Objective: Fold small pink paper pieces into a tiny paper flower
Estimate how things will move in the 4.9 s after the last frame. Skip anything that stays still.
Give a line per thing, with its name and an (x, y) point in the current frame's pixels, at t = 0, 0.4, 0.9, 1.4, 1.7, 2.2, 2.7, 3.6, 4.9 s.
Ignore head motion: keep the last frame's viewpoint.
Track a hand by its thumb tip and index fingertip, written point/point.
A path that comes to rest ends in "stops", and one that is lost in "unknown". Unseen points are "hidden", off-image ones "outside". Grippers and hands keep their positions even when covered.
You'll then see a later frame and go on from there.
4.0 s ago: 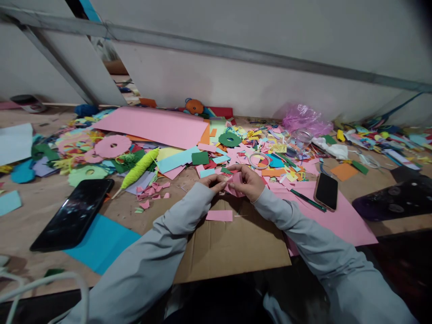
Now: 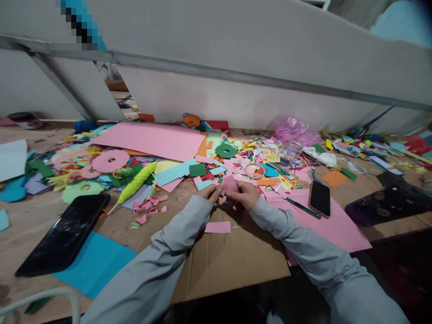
right hand: (224, 194)/(224, 191) (223, 195)/(224, 191) (223, 194)/(224, 192) (226, 192)/(225, 190) (226, 191)/(226, 189) (224, 198)/(226, 185) (233, 185)/(233, 186) (229, 190)/(229, 189) (245, 182)/(244, 176)

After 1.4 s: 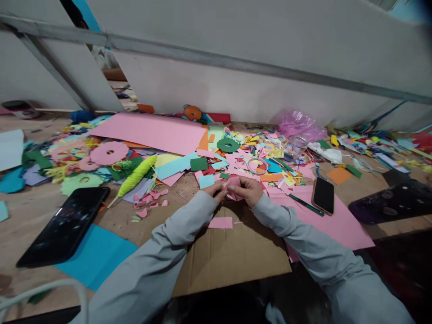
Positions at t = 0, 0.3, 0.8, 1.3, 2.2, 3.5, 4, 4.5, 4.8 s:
small folded pink paper piece: (232, 184) (232, 183) (229, 183) (228, 183) (236, 183) (227, 179) (229, 184) (214, 171) (219, 173)
small red-handled scissors: hidden hidden hidden hidden hidden (247, 173) (238, 183) (235, 179) (234, 181)
left hand: (228, 191)/(224, 194) (228, 186)/(224, 192) (226, 186)/(220, 191) (225, 184)/(221, 191) (230, 188)/(226, 193) (224, 181)/(218, 187) (231, 188)/(225, 192) (216, 175)/(210, 184) (221, 178)/(214, 186)
right hand: (228, 187)/(227, 186) (228, 187)/(228, 184) (226, 194)/(228, 180) (235, 181)/(235, 182) (231, 185)/(232, 184) (248, 178)/(247, 172) (231, 193)/(232, 189) (236, 180)/(232, 186) (235, 184)/(232, 190)

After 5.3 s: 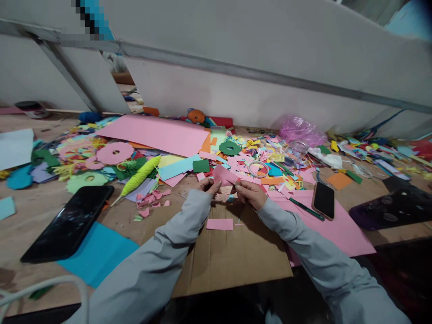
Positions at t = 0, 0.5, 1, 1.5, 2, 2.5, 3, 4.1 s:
small folded pink paper piece: (222, 176) (225, 178) (227, 181) (229, 182) (229, 183) (226, 186) (225, 185) (227, 190)
left hand: (224, 180)/(216, 189) (226, 183)/(219, 191) (229, 186)/(223, 193) (232, 189)/(227, 194) (234, 191)/(229, 196) (232, 188)/(226, 195) (231, 187)/(223, 195) (230, 187)/(222, 195)
right hand: (236, 186)/(233, 193) (235, 186)/(234, 193) (235, 187)/(230, 189) (235, 187)/(228, 184) (235, 187)/(232, 190) (238, 182)/(234, 185) (234, 187)/(233, 190) (233, 195)/(231, 190)

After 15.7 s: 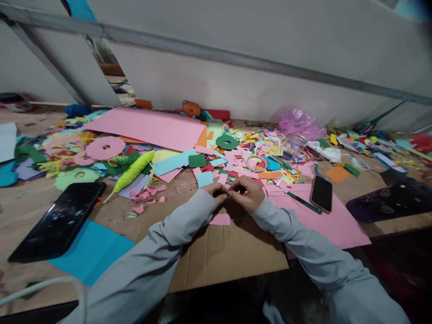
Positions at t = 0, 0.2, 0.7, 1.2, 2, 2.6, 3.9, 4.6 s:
small folded pink paper piece: (227, 189) (228, 188) (228, 187) (226, 188) (219, 181) (223, 191) (227, 187) (229, 187)
left hand: (228, 196)/(227, 193) (230, 193)/(228, 192) (229, 185)/(225, 188) (228, 190)/(224, 191) (225, 181)/(217, 184) (229, 189)/(222, 192) (231, 187)/(224, 190) (232, 190)/(227, 192)

